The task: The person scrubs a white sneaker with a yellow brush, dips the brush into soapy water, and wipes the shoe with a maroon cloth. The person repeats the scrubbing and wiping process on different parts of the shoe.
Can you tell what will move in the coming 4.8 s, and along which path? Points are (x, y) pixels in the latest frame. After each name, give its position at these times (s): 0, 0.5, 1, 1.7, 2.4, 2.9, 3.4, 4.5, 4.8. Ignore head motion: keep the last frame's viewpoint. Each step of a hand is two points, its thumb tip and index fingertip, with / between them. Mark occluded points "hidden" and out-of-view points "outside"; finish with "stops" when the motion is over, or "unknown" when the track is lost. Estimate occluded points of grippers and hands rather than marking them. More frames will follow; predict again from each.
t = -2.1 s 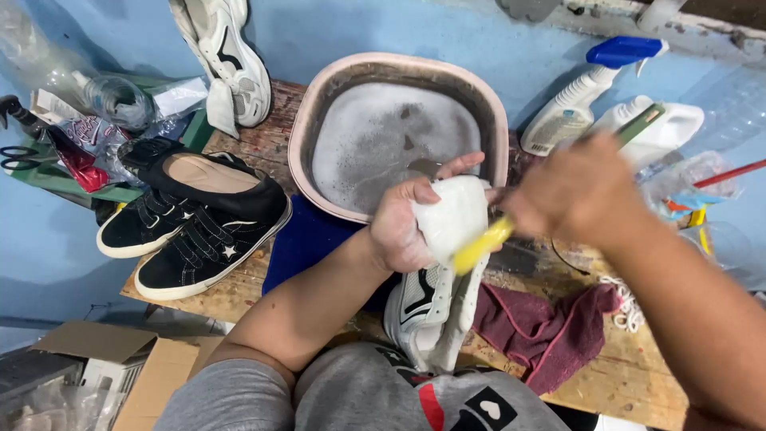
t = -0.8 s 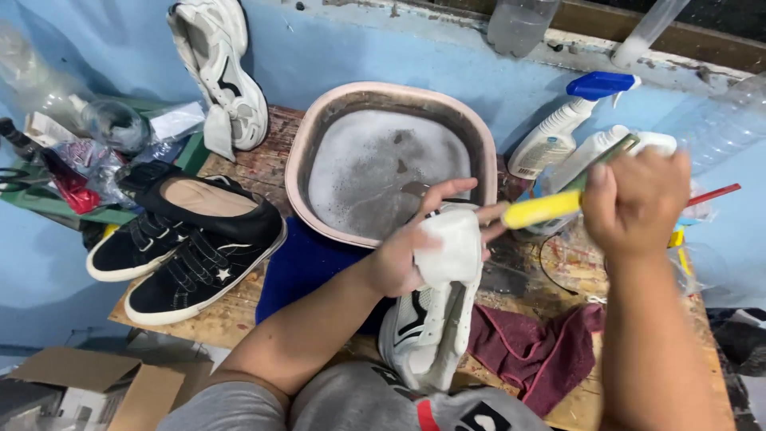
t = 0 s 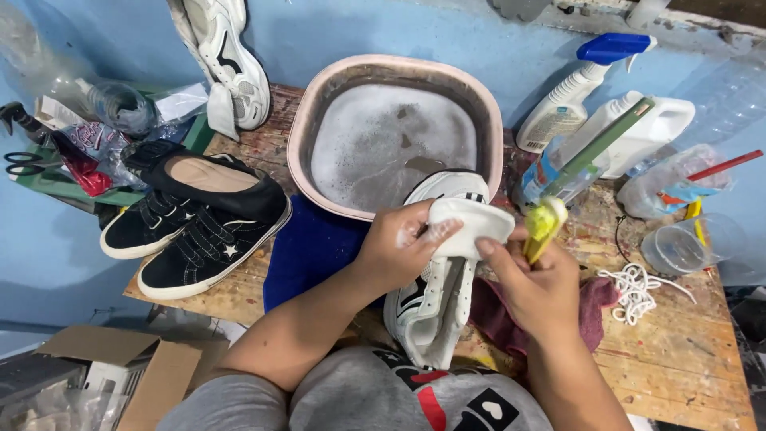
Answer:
white sneaker with black trim: (440, 269) (437, 270) (438, 267) (440, 266) (443, 263) (440, 256) (442, 249) (443, 255) (441, 255)
yellow brush: (539, 237) (536, 217) (528, 226) (539, 252) (537, 249) (528, 256) (533, 247) (527, 250) (525, 252)
left hand: (460, 217)/(446, 239) (410, 147)/(424, 153) (413, 151)/(411, 139) (395, 152)/(388, 152) (391, 148)/(401, 130) (415, 135)/(399, 134) (395, 135)/(408, 119) (397, 120)/(397, 114) (417, 113)/(396, 136)
right hand: (486, 245)/(495, 237) (494, 226)/(494, 237) (495, 220)/(498, 236) (503, 236)/(502, 241) (502, 233)/(505, 238) (494, 238)/(499, 248) (497, 228)/(496, 235) stops

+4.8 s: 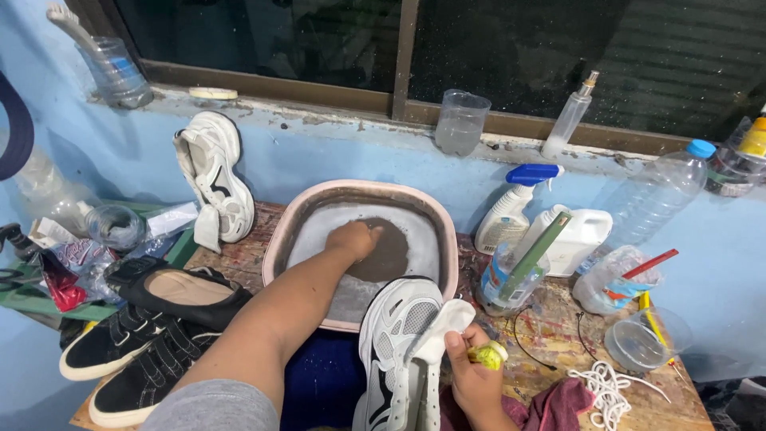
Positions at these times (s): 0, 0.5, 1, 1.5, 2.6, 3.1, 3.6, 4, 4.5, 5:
white sneaker with black trim: (405, 363) (406, 364) (403, 362) (404, 357) (397, 378) (396, 377) (391, 377) (387, 378) (373, 384) (366, 377)
yellow brush: (482, 356) (490, 359) (484, 355) (479, 365) (479, 374) (468, 389) (465, 392) (469, 370) (474, 353) (450, 374)
maroon cloth: (545, 407) (545, 407) (545, 407) (545, 407) (545, 407) (545, 407) (545, 407) (545, 407) (545, 407) (494, 429)
left hand: (381, 227)/(364, 246) (389, 230)/(371, 246) (382, 233)/(385, 238) (375, 233)/(374, 235) (371, 230)/(371, 230) (370, 208)/(383, 219) (366, 212)/(364, 204) (366, 342)/(367, 329) (375, 343)/(368, 353) (367, 342)/(357, 355)
right hand: (452, 335)/(449, 347) (452, 339)/(448, 342) (453, 341)/(452, 347) (452, 348)/(457, 362) (456, 345)/(457, 351) (452, 342)/(454, 347) (444, 340)/(447, 347) (439, 331)/(440, 348) (500, 363)/(507, 371) (478, 423)/(482, 417)

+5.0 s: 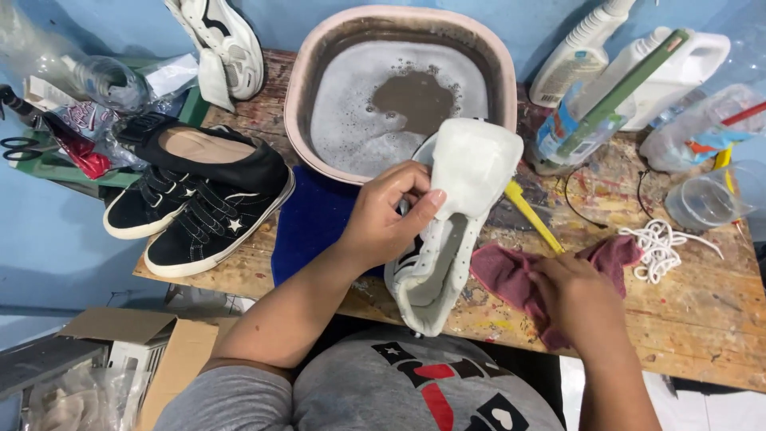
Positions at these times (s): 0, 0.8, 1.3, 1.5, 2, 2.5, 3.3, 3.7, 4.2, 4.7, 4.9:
white sneaker with black trim: (443, 230) (440, 232) (443, 236) (443, 236) (443, 236) (438, 235) (449, 209) (443, 207) (446, 213) stops
maroon cloth: (545, 283) (536, 344) (518, 334) (497, 315) (492, 241) (480, 196) (480, 208) (481, 212) (482, 219) (484, 218) (477, 221)
left hand: (439, 192)/(423, 209) (437, 210)/(414, 172) (466, 341)/(477, 329) (418, 379)/(426, 354) (399, 237)/(399, 230) (467, 213)/(461, 148) (468, 174)/(463, 167) (473, 188)/(460, 189) (480, 182)/(467, 169) (472, 231)/(462, 164) (472, 184)/(466, 180)
right hand: (533, 277)/(537, 273) (585, 319)/(533, 315) (540, 360)/(558, 326) (559, 292)/(556, 267) (614, 195)/(686, 191) (473, 184)/(572, 109) (490, 187)/(512, 168) (489, 186)/(496, 178) (484, 201)/(541, 184) (472, 228)/(557, 146) (476, 203)/(541, 142)

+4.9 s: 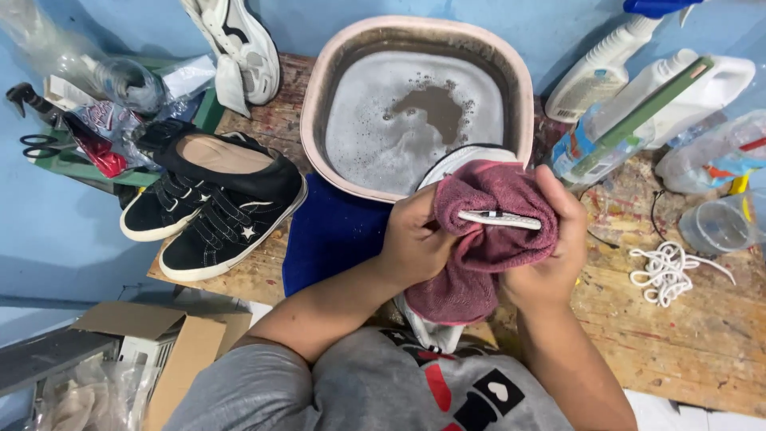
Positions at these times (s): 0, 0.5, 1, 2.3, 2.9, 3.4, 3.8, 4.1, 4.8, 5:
maroon cloth: (485, 237) (487, 237) (483, 237) (488, 250) (477, 242) (474, 243) (480, 238) (471, 245) (473, 246) (478, 245)
left hand: (483, 212)/(477, 206) (487, 209)/(478, 204) (484, 233)/(456, 216) (479, 231)/(472, 189) (485, 206)/(470, 191) (460, 205)/(461, 186) (483, 201)/(479, 173) (481, 232)/(462, 205) (477, 201)/(475, 160) (491, 227)/(483, 185)
right hand: (486, 230)/(554, 173) (468, 216)/(510, 196) (484, 237)/(548, 213) (513, 262)/(548, 200) (480, 229)/(531, 172) (489, 228)/(522, 178) (492, 223)/(529, 199) (478, 233)/(519, 189) (485, 235)/(510, 192) (484, 220)/(501, 199)

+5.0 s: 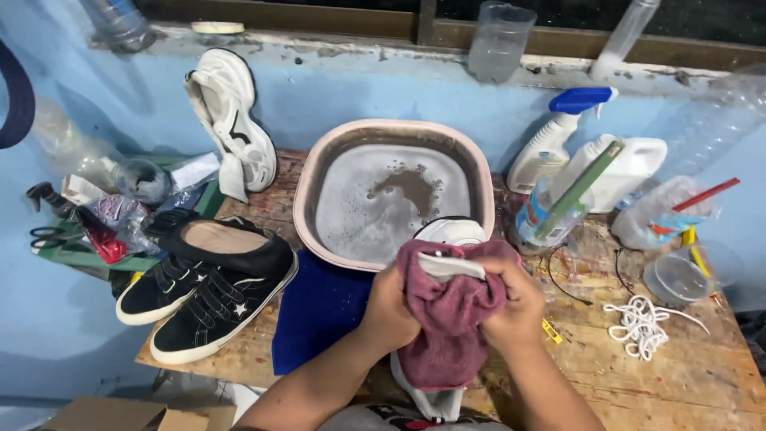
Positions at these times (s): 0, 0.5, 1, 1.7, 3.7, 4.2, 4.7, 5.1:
white sneaker with black trim: (440, 320) (435, 318) (430, 326) (426, 325) (429, 311) (422, 316) (426, 314) (430, 317)
maroon cloth: (452, 309) (442, 306) (444, 304) (450, 311) hidden (550, 365) (463, 335) (535, 364)
left hand: (458, 290)/(449, 255) (419, 286)/(414, 257) (426, 281)/(417, 251) (414, 281)/(404, 252) (376, 308)/(468, 349) (421, 371)/(455, 317) (403, 336)/(434, 308) (406, 312)/(434, 320)
right hand: (458, 286)/(469, 266) (464, 304)/(464, 256) (466, 289)/(462, 271) (459, 296)/(470, 276) unknown

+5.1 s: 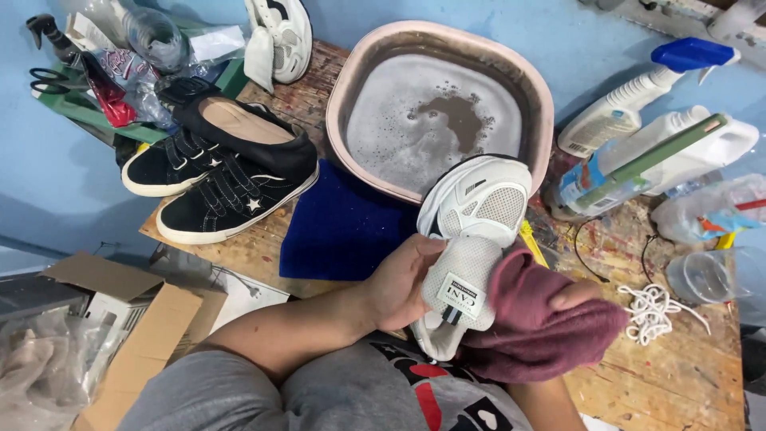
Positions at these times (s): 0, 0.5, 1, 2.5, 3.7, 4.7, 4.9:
yellow brush: (533, 244) (533, 244) (533, 244) (534, 248) (562, 208) (558, 192) (552, 189)
maroon cloth: (541, 323) (548, 327) (531, 342) (541, 345) stops
left hand: (441, 243)/(471, 258) (446, 241)/(495, 252) (347, 280)/(350, 301) (362, 281)/(354, 276) (445, 216)/(449, 159) (459, 227)/(458, 149) (457, 222)/(466, 152)
right hand: (582, 338)/(563, 310) (576, 350)/(548, 363) (546, 369)/(542, 333) (537, 271)/(549, 264) (595, 210)/(577, 227) (602, 204)/(603, 224) (607, 187)/(602, 211)

